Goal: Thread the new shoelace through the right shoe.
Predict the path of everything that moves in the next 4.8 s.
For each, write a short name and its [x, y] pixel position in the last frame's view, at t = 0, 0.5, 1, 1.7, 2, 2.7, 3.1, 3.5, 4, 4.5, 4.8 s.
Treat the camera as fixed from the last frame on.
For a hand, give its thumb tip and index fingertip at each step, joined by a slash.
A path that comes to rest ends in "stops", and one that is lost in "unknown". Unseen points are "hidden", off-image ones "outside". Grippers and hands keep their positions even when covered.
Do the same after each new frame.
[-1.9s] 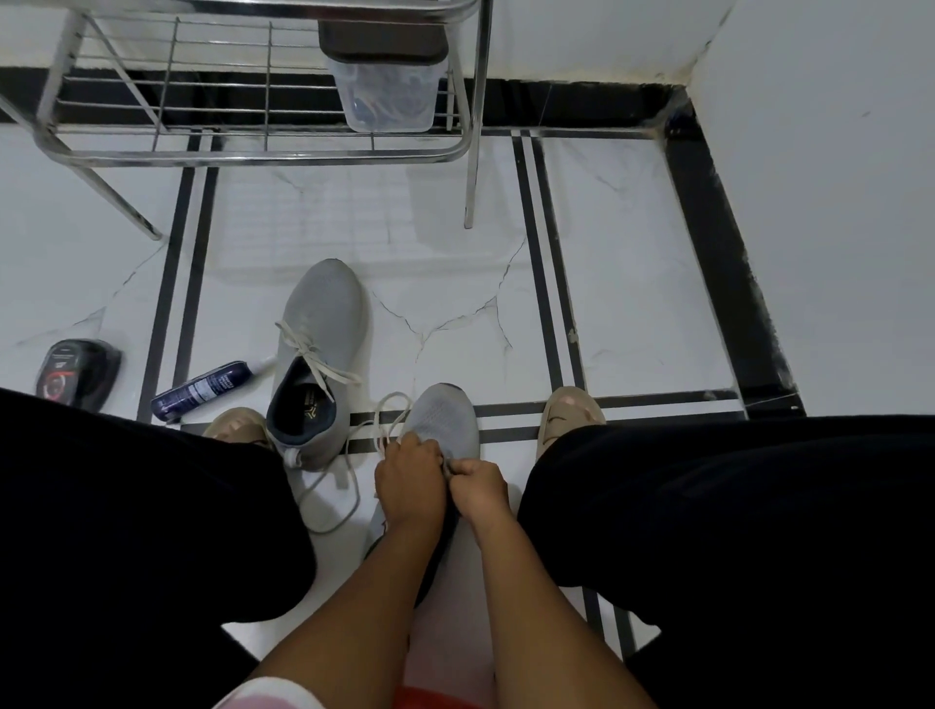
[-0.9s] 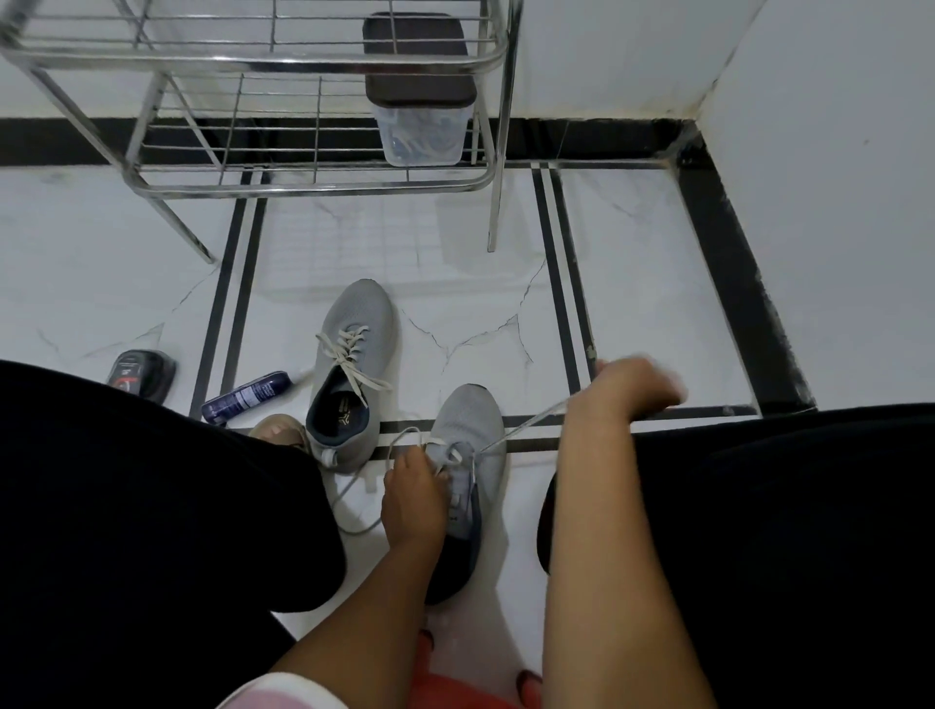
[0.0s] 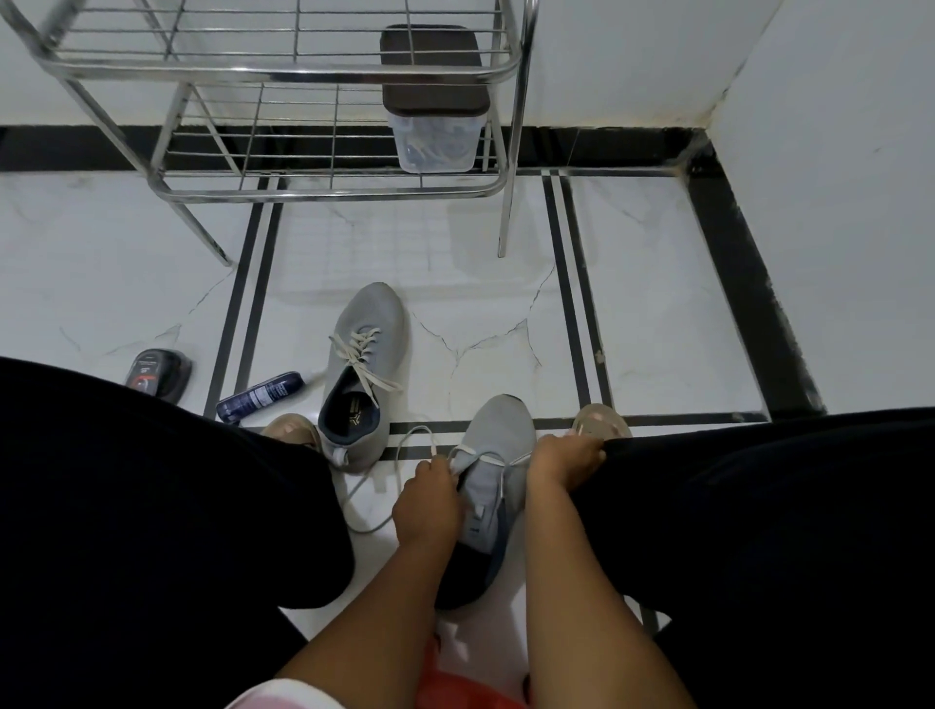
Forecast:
grey sneaker: [484, 497] [477, 504] [475, 497] [472, 488] [475, 489] [473, 489] [473, 489] [473, 491] [476, 487] [464, 536] [464, 536]
off-white shoelace: [489, 458] [487, 460] [482, 457] [480, 455] [478, 453] [477, 456] [476, 454] [477, 454] [473, 451] [474, 452] [450, 415]
left hand: [445, 472]/[441, 471] [461, 483]/[446, 472] [443, 483]/[437, 470] [432, 485]/[428, 470] [435, 483]/[431, 474] [440, 482]/[435, 476] [440, 480]/[435, 476] [438, 481]/[434, 479] [431, 439]/[438, 466] [426, 414]/[446, 423] [432, 349]/[458, 359]
right hand: [568, 440]/[582, 441] [498, 464]/[499, 475] [501, 461]/[496, 461] [501, 466]/[507, 463] [509, 464]/[506, 450] [528, 465]/[519, 459] [493, 451]/[495, 457] [514, 469]/[521, 460] [497, 449]/[498, 462] [534, 439]/[529, 452] [527, 356]/[513, 340]

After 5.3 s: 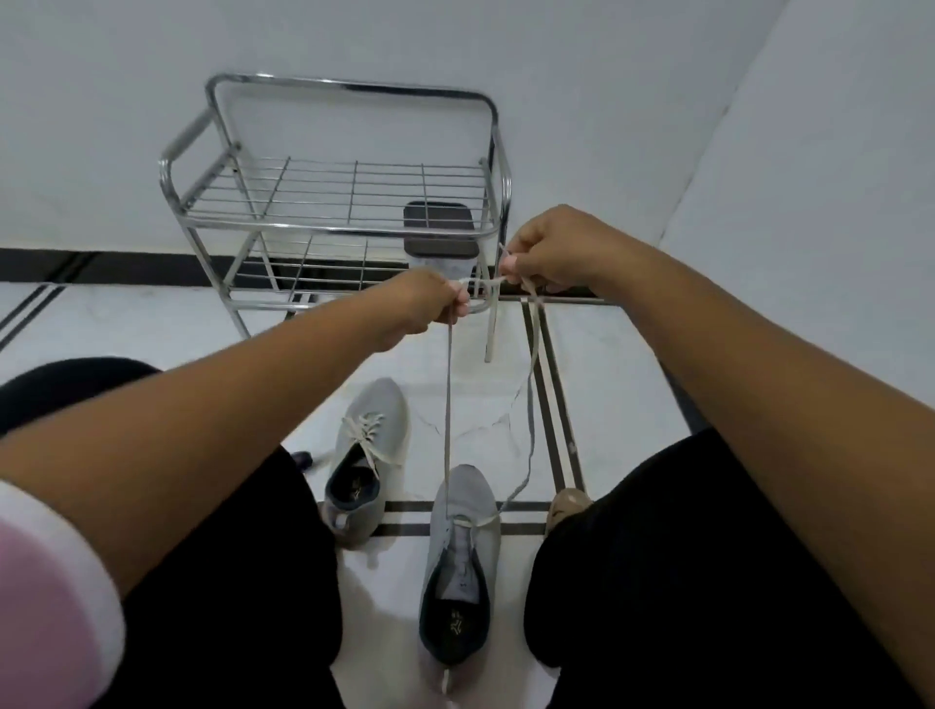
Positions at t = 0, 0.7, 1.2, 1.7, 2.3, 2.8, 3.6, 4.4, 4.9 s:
off-white shoelace: [450, 383] [488, 335] [494, 332] [499, 336] [496, 326] [498, 324] [500, 327] [497, 326] [484, 384]
left hand: [455, 281]/[471, 298] [476, 199]/[485, 199] [505, 203]/[511, 201] [517, 198]/[522, 196] [514, 188]/[521, 183] [518, 189]/[522, 191] [519, 191]/[522, 194] [517, 192]/[521, 193] [466, 218]/[467, 220]
right hand: [506, 263]/[499, 269] [494, 186]/[499, 180] [505, 177]/[511, 171] [512, 170]/[515, 166] [512, 160]/[510, 159] [513, 147]/[504, 153] [511, 145]/[504, 156] [536, 111]/[515, 153] [508, 270]/[500, 279]

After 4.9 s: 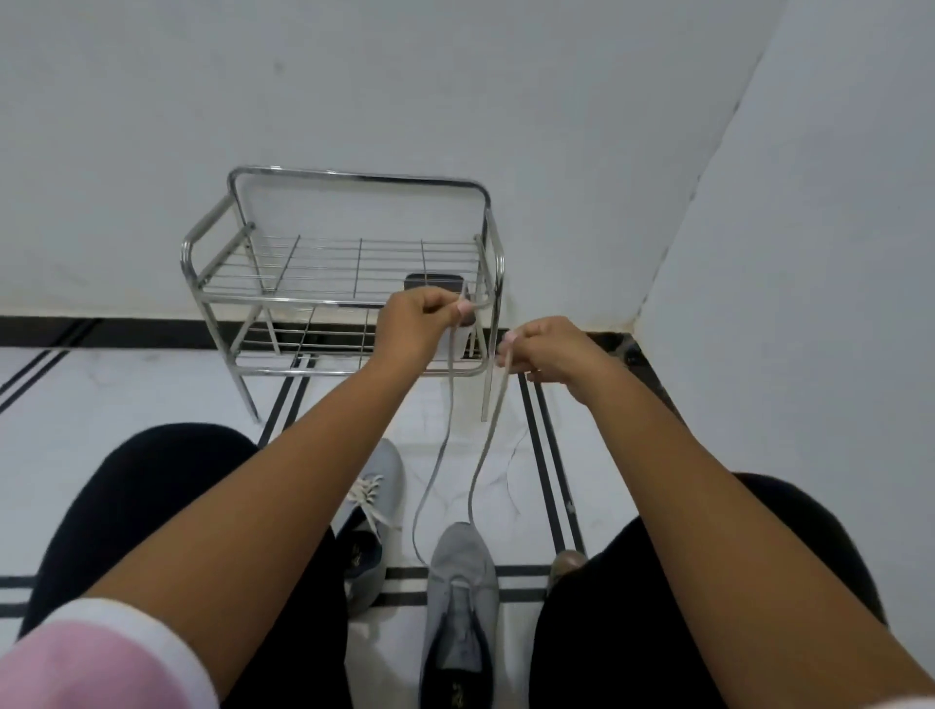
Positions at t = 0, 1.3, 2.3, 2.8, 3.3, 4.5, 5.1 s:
off-white shoelace: [485, 453] [455, 583] [455, 588] [454, 590] [454, 590] [464, 588] [464, 585]
left hand: [467, 301]/[468, 302] [436, 602]/[445, 609] [431, 606]/[437, 602] [431, 607]/[436, 602] [430, 608]/[435, 602] [427, 572]/[433, 580] [435, 593]/[440, 596]
right hand: [505, 345]/[499, 353] [467, 604]/[465, 608] [480, 597]/[467, 596] [479, 598]/[469, 599] [483, 597]/[470, 596] [490, 619]/[493, 614] [487, 625]/[489, 618]

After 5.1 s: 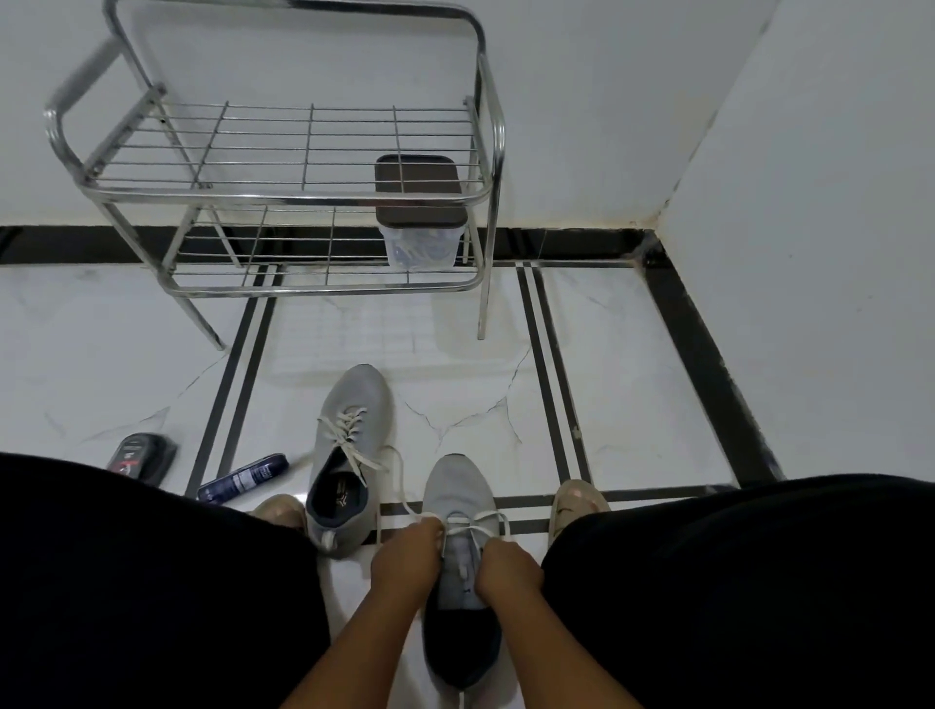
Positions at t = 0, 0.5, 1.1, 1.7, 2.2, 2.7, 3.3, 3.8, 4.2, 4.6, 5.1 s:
off-white shoelace: [460, 525] [443, 520] [435, 536] [448, 518] [452, 457] [452, 462] [439, 513] [461, 525] stops
left hand: [429, 536]/[435, 537] [358, 491]/[374, 498] [397, 547]/[394, 552] [450, 433]/[470, 449] [444, 457]/[449, 485] [382, 502]/[382, 501] [468, 430]/[473, 440] [460, 522]/[457, 535] [447, 530]/[454, 532] stops
right hand: [486, 566]/[488, 556] [490, 561]/[499, 554] [490, 563]/[497, 551] [482, 485]/[475, 524] [525, 398]/[502, 406] [527, 388]/[532, 399] [503, 407]/[494, 408] [470, 558]/[474, 550] [478, 547]/[474, 543] stops

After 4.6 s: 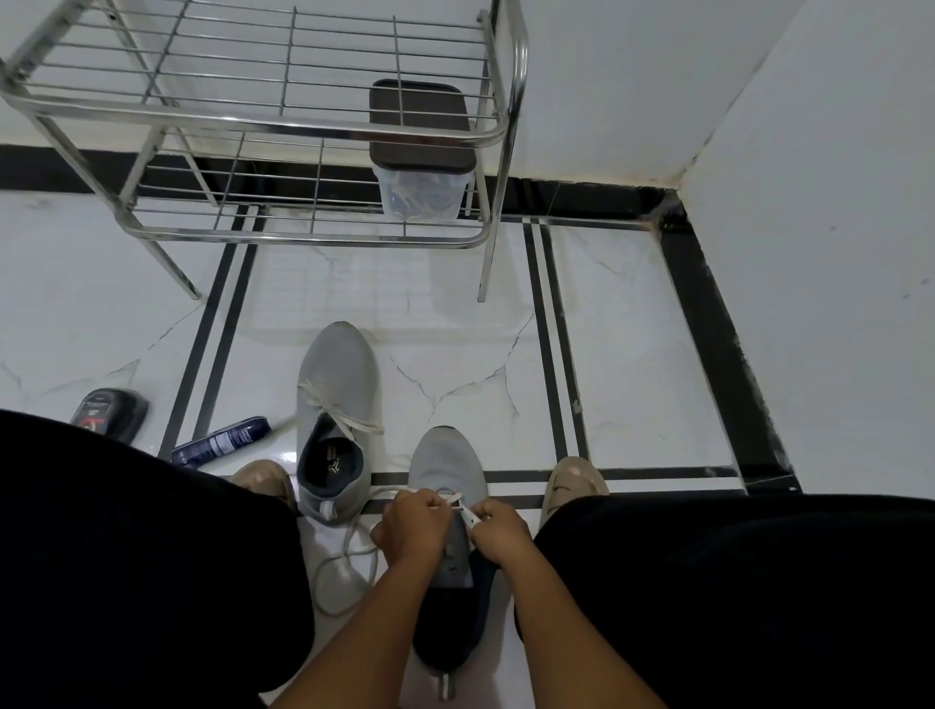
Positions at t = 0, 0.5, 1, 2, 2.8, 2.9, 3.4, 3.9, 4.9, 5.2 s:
off-white shoelace: [451, 498] [453, 501] [454, 501] [466, 504] [457, 500] [453, 498] [448, 500] [447, 509] [432, 507] [445, 511]
left hand: [434, 503]/[444, 509] [437, 507]/[449, 510] [437, 503]/[449, 507] [429, 519]/[393, 474] [418, 514]/[405, 516] [420, 501]/[408, 501] [413, 501]/[409, 503] [427, 528]/[414, 526] [407, 528]/[415, 531] [409, 510]/[407, 514]
right hand: [470, 525]/[465, 518] [475, 527]/[467, 518] [474, 527]/[466, 517] [606, 432]/[587, 422] [547, 497]/[571, 493] [527, 495]/[542, 472] [493, 502]/[494, 499] [504, 414]/[485, 392] [433, 519]/[427, 507] [456, 529]/[477, 500]

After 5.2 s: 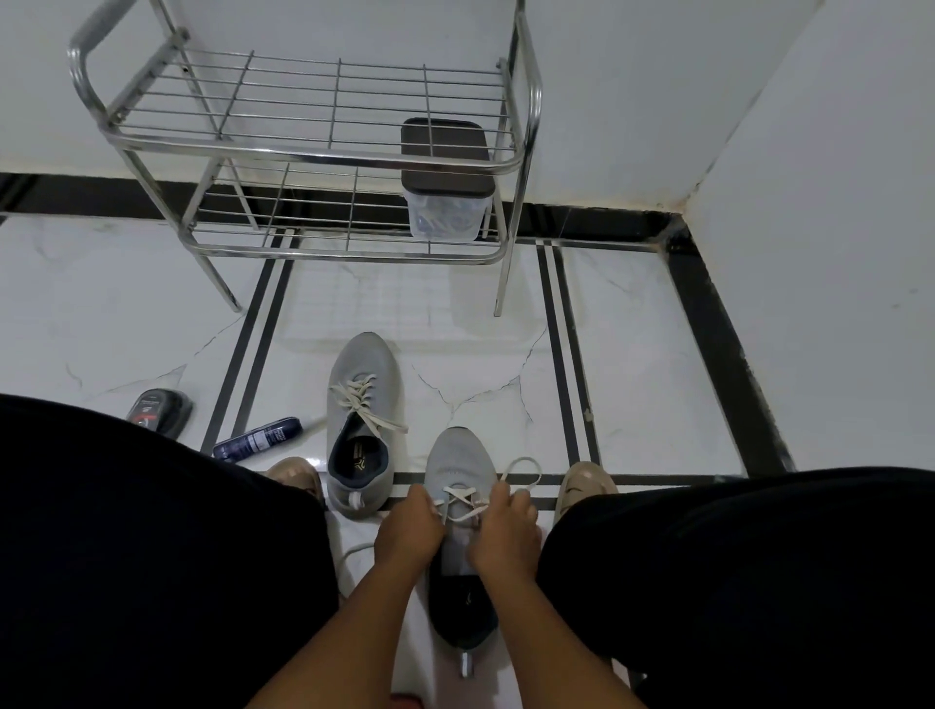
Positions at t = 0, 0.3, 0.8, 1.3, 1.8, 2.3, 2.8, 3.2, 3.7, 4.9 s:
off-white shoelace: [463, 506] [447, 497] [455, 494] [457, 498] [450, 501] [455, 498] [447, 485] [406, 463] [447, 505] [463, 493]
left hand: [430, 504]/[428, 507] [369, 420]/[374, 415] [401, 457]/[413, 465] [418, 496]/[416, 513] [418, 502]/[408, 491] [442, 471]/[445, 486] [464, 403]/[468, 407] [383, 402]/[373, 418] [478, 437]/[484, 450] [461, 495]/[461, 501]
right hand: [473, 522]/[493, 496] [502, 539]/[503, 530] [494, 538]/[500, 528] [486, 539]/[499, 529] [489, 537]/[502, 524] [476, 532]/[492, 524] [458, 430]/[447, 425] [523, 448]/[531, 458] [490, 439]/[485, 439] [483, 520]/[476, 517]

